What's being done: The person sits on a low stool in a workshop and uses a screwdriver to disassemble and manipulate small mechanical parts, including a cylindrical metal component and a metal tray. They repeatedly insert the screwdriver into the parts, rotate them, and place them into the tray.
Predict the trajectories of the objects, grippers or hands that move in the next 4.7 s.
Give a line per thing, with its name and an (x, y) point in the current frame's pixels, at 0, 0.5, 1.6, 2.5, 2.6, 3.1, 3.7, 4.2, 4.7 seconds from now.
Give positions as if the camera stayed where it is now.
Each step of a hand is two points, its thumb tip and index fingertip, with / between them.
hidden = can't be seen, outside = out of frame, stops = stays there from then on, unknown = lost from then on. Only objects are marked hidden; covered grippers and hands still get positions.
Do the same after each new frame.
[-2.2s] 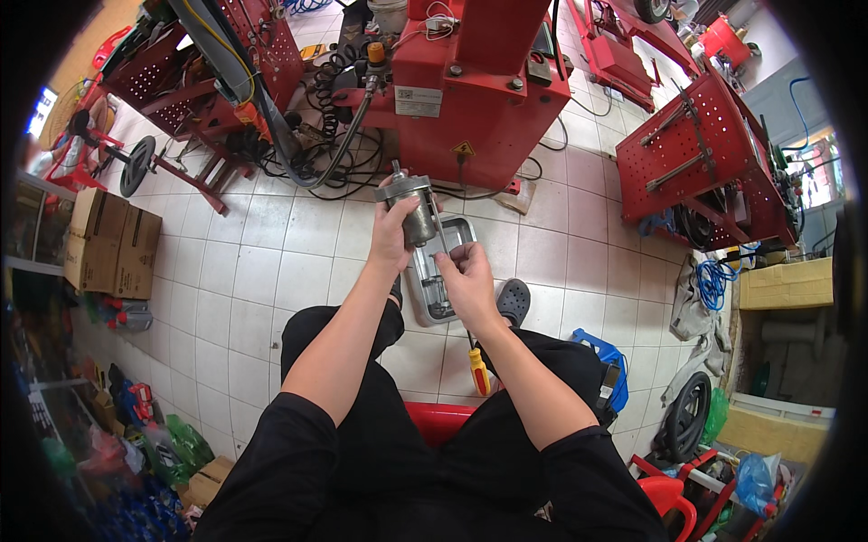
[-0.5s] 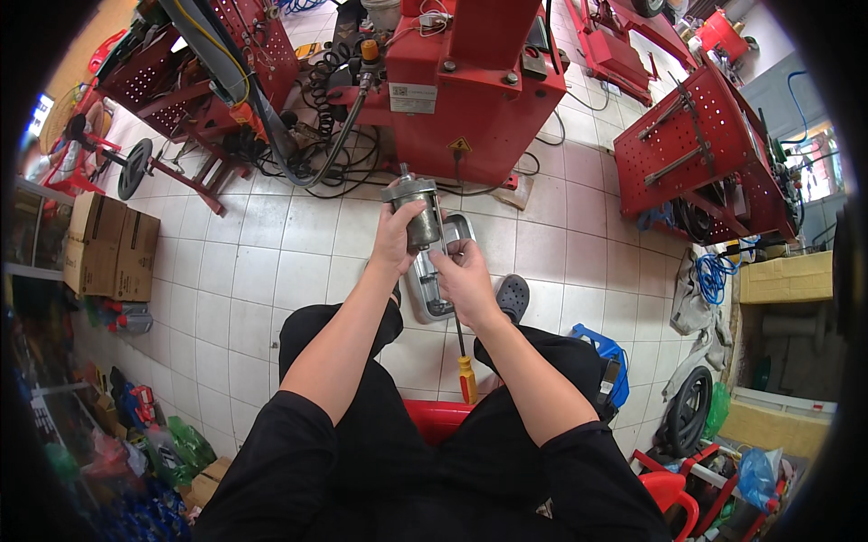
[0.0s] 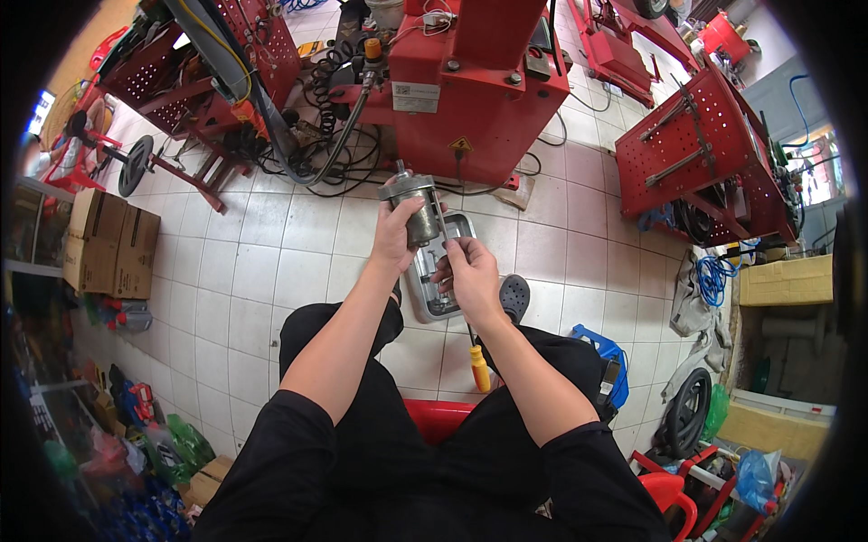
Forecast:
cylindrical metal starter motor: (415, 206) (420, 209) (422, 210) (412, 207) (407, 206) (396, 203) (391, 200) (392, 200) (403, 201)
long screwdriver with yellow and red handle: (460, 295) (461, 299) (459, 301) (464, 277) (469, 273) (474, 251) (469, 256) (474, 260) (489, 265)
left hand: (420, 200)/(414, 177) (426, 204)/(415, 178) (426, 204)/(413, 176) (413, 197)/(412, 183) (406, 194)/(411, 185) (368, 182)/(399, 179) (344, 185)/(386, 167) (346, 184)/(393, 169) (361, 182)/(407, 172)
right hand: (447, 242)/(444, 247) (445, 244)/(442, 255) (447, 244)/(435, 254) (449, 244)/(452, 254) (454, 242)/(457, 249) (456, 226)/(462, 230) (452, 238)/(458, 242) (453, 239)/(460, 242) (466, 244)/(469, 240)

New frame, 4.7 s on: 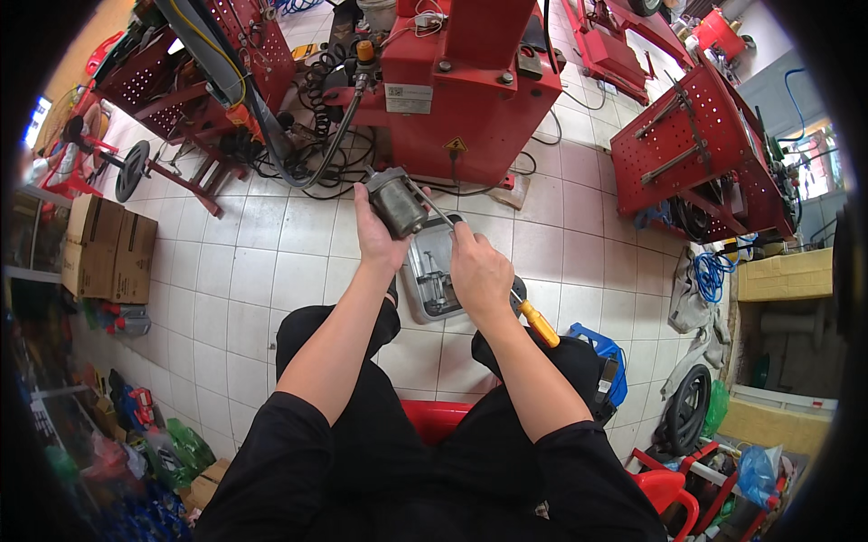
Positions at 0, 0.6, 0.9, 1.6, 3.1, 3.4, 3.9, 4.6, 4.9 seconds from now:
long screwdriver with yellow and red handle: (483, 264) (465, 259) (462, 249) (462, 275) (450, 271) stops
left hand: (354, 184)/(400, 173) (356, 184)/(399, 175) (350, 186)/(391, 179) (344, 192)/(386, 184) stops
right hand: (460, 244)/(463, 240) (448, 237)/(446, 241) (453, 242)/(458, 248) (474, 305)/(477, 303) (461, 294)/(468, 279) (457, 295)/(462, 281) stops

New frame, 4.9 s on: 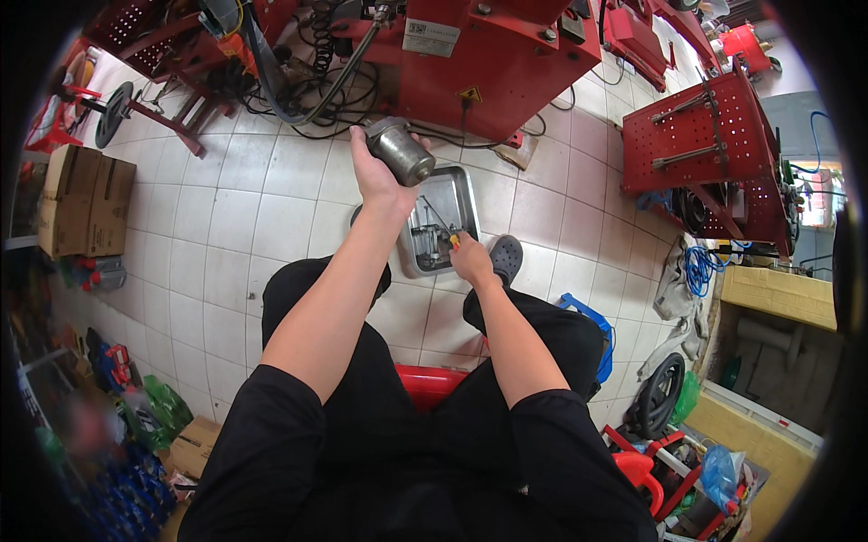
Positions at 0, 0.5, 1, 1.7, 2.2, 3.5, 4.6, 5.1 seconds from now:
cylindrical metal starter motor: (400, 152) (393, 146) (389, 153) (407, 146) (404, 136) (390, 135) (399, 136) (389, 133)
long screwdriver with yellow and red handle: (445, 228) (457, 211) (530, 224) (514, 254) (473, 252) (468, 242) (468, 249) (478, 250)
left hand: (353, 130)/(400, 127) (334, 134)/(391, 121) (369, 131)/(384, 131) (390, 125)/(416, 120) (387, 116)/(418, 108) (369, 114)/(404, 101) (388, 117)/(414, 108) (360, 111)/(407, 99)
right hand: (453, 248)/(459, 237) (473, 238)/(478, 225) (569, 289)/(576, 252) (541, 340)/(553, 306) (475, 262)/(472, 284) (479, 258)/(476, 271) (470, 258)/(460, 277) (476, 253)/(468, 268)

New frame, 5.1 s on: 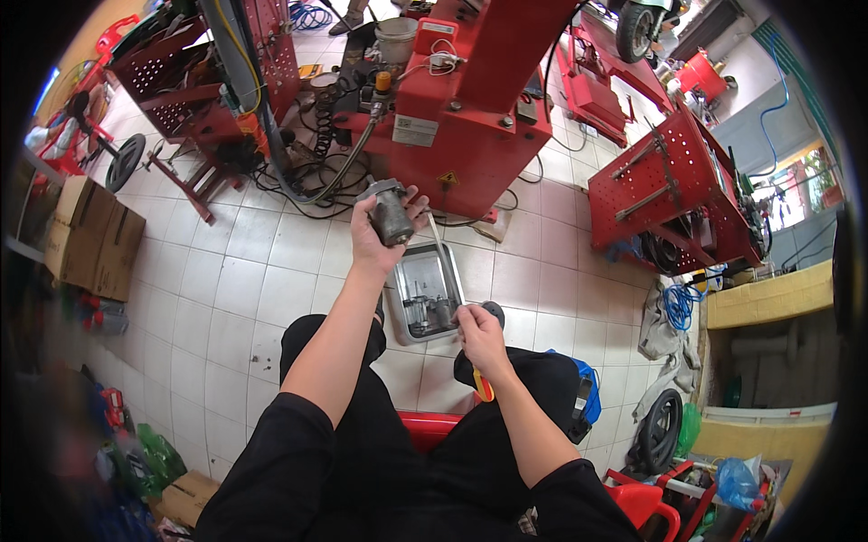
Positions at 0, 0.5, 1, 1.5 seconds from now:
cylindrical metal starter motor: (388, 213) (403, 217) (412, 220) (416, 222)
left hand: (366, 195)/(401, 186) (370, 198)/(408, 193) (382, 199)/(418, 199) (385, 200)/(420, 201)

